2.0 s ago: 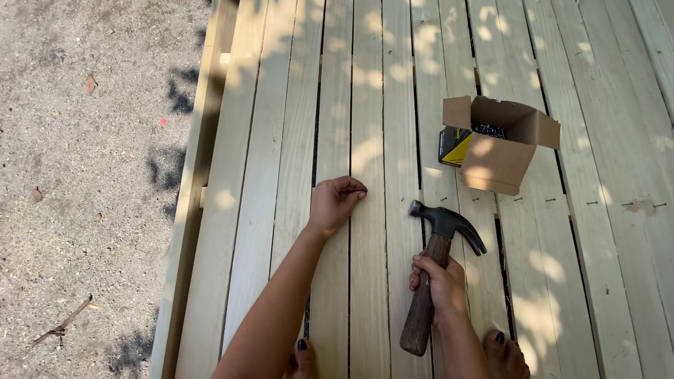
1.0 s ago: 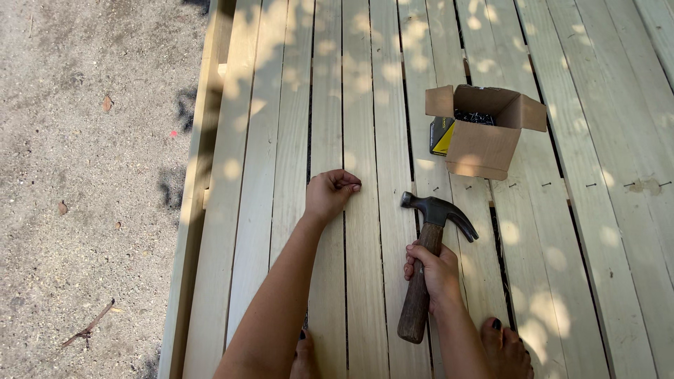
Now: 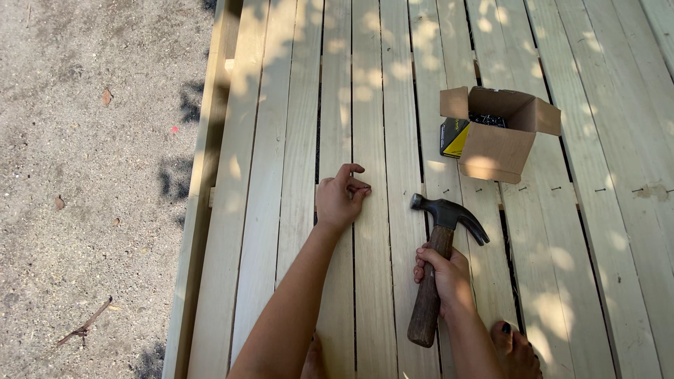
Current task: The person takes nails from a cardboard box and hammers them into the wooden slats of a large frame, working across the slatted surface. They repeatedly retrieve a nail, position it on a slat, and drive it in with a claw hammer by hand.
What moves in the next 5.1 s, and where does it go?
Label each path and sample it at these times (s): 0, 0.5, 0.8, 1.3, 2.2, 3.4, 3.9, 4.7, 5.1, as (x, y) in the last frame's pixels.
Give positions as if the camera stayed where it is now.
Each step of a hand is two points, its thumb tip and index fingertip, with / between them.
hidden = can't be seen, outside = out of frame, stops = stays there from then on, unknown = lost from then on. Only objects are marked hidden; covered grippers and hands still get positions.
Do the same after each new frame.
claw hammer with wooden handle: (438, 249) (433, 248) (416, 220) (429, 203) (408, 226) (510, 226) (466, 225) (397, 236) (395, 236)
small dark metal nail: hidden hidden hidden hidden hidden hidden hidden (300, 181) (319, 179)
left hand: (364, 189)/(360, 173) (369, 193)/(365, 173) (372, 195)/(366, 172) (351, 190)/(354, 171) (346, 198)/(358, 173) (459, 116)/(455, 114) (358, 164)/(346, 176) (301, 188)/(306, 183) (316, 180)/(321, 174)
right hand: (420, 249)/(422, 250) (415, 242)/(418, 249) (398, 232)/(416, 223) (408, 216)/(430, 205) (394, 227)/(407, 231) (463, 221)/(472, 220) (433, 226)/(441, 224) (380, 242)/(388, 242) (381, 238)/(389, 238)

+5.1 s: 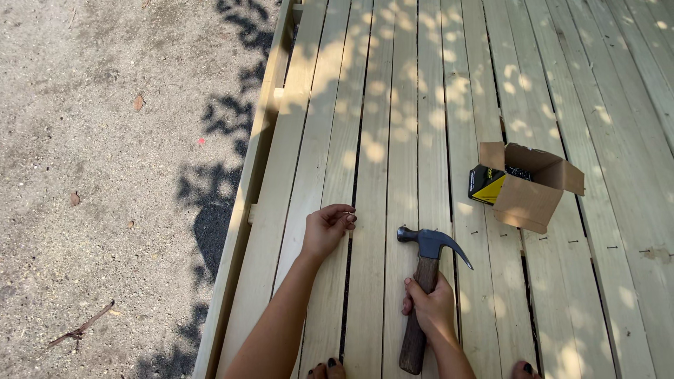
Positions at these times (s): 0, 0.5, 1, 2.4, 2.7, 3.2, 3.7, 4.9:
claw hammer with wooden handle: (424, 280) (425, 256) (423, 261) (403, 299) (403, 299) (403, 299) (403, 299) (409, 271)
small dark metal nail: (351, 216) (357, 204) (364, 205) hidden hidden hidden hidden (360, 215)
left hand: (348, 216)/(353, 211) (357, 203)/(354, 199) (364, 205)/(359, 205) (314, 141)/(300, 141) (233, 116)/(224, 114) (141, 75)/(112, 76) (264, 116)/(244, 119) (360, 210)/(353, 212)
right hand: (407, 279)/(415, 280) (407, 257)/(414, 258) (404, 260)/(410, 261) (283, 331)/(288, 315) outside outside unknown

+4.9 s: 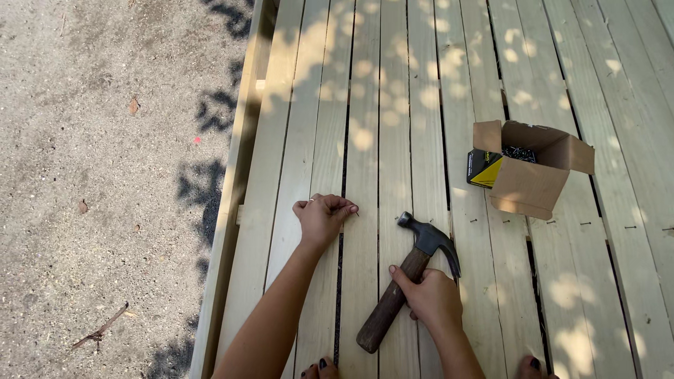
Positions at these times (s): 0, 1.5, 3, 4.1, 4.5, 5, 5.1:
claw hammer with wooden handle: (411, 270) (416, 271) (414, 242) (389, 244) (443, 249) (613, 220) (609, 222)
small dark metal nail: (356, 213) (358, 214) (370, 217) (363, 210) stops
left hand: (356, 208)/(349, 209) (356, 210)/(352, 215) (372, 216)/(364, 217) (343, 208)/(358, 190) (338, 206)/(355, 187) (489, 143)/(499, 138) (493, 148)/(500, 143)
right hand: (391, 269)/(410, 296) (399, 270)/(408, 293) (397, 251)/(413, 251) (380, 241)/(396, 236) (429, 251)/(437, 260) (585, 217)/(587, 221) (581, 222)/(586, 222)

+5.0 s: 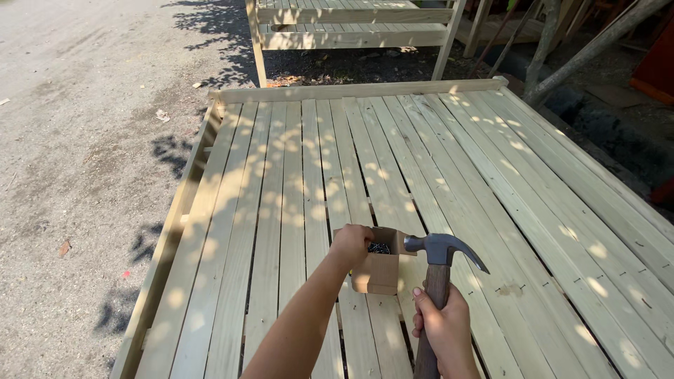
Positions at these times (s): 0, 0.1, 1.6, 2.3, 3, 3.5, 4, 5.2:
claw hammer with wooden handle: (437, 286) (438, 289) (328, 316) (303, 346) stops
small dark metal nail: hidden hidden (224, 282) (228, 319) (226, 323) (229, 323) stops
left hand: (363, 244)/(370, 239) (369, 246)/(375, 242) (225, 278)/(224, 278) (234, 320)/(233, 320) (232, 321)/(230, 324) (235, 321)/(231, 324) (236, 322)/(234, 324) (242, 324)/(238, 325)
right hand: (415, 287)/(420, 290) (416, 292)/(422, 292) (312, 325)/(320, 326) (286, 356)/(294, 351) (292, 358)/(299, 351) (289, 357)/(296, 350) stops

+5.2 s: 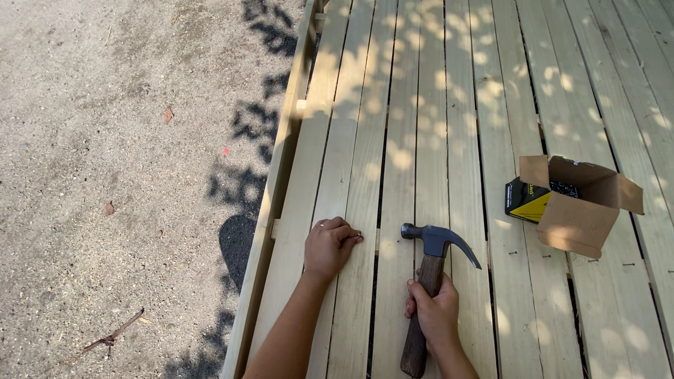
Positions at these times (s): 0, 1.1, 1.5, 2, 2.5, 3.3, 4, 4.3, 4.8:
claw hammer with wooden handle: (431, 277) (407, 250) (388, 255) (417, 249) (594, 250) (604, 279) (645, 280) (567, 259) (385, 250)
small dark metal nail: hidden hidden hidden hidden hidden hidden (553, 178) (500, 204) (312, 208)
left hand: (359, 236)/(355, 235) (343, 239)/(330, 210) (345, 248)/(321, 224) (343, 241)/(321, 218) (449, 191)/(463, 180) (513, 177)/(513, 177) (563, 172)/(565, 173) (496, 199)/(502, 206) (313, 203)/(315, 200)
right hand: (410, 281)/(416, 277) (391, 252)/(407, 251) (376, 249)/(393, 245) (399, 253)/(412, 258) (572, 248)/(568, 266) (587, 274)/(576, 281) (621, 269)/(613, 276) (550, 253)/(545, 262) (368, 246)/(374, 253)

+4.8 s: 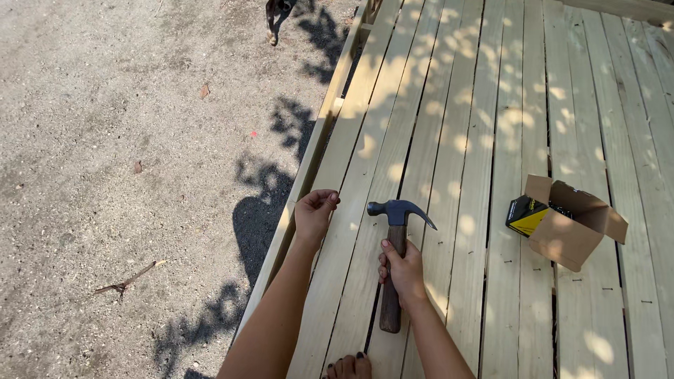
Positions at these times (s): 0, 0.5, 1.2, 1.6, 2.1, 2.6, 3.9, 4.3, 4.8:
claw hammer with wooden handle: (396, 247) (397, 252) (396, 254) (393, 255) (392, 255) (392, 255) (393, 254) (393, 253) (381, 241)
small dark metal nail: (335, 200) (338, 218) (340, 222) (339, 222) (342, 221) stops
left hand: (336, 195)/(338, 194) (337, 217)/(337, 213) (337, 220)/(338, 217) (338, 220)/(340, 211) (342, 224)/(345, 217) (342, 221)/(342, 219) stops
right hand: (382, 242)/(386, 249) (383, 249)/(387, 255) (381, 250)/(385, 255) (378, 251)/(382, 257) (377, 250)/(381, 255) (377, 250)/(381, 255) (378, 249)/(382, 254) (379, 250)/(383, 254) (369, 246)/(381, 249)

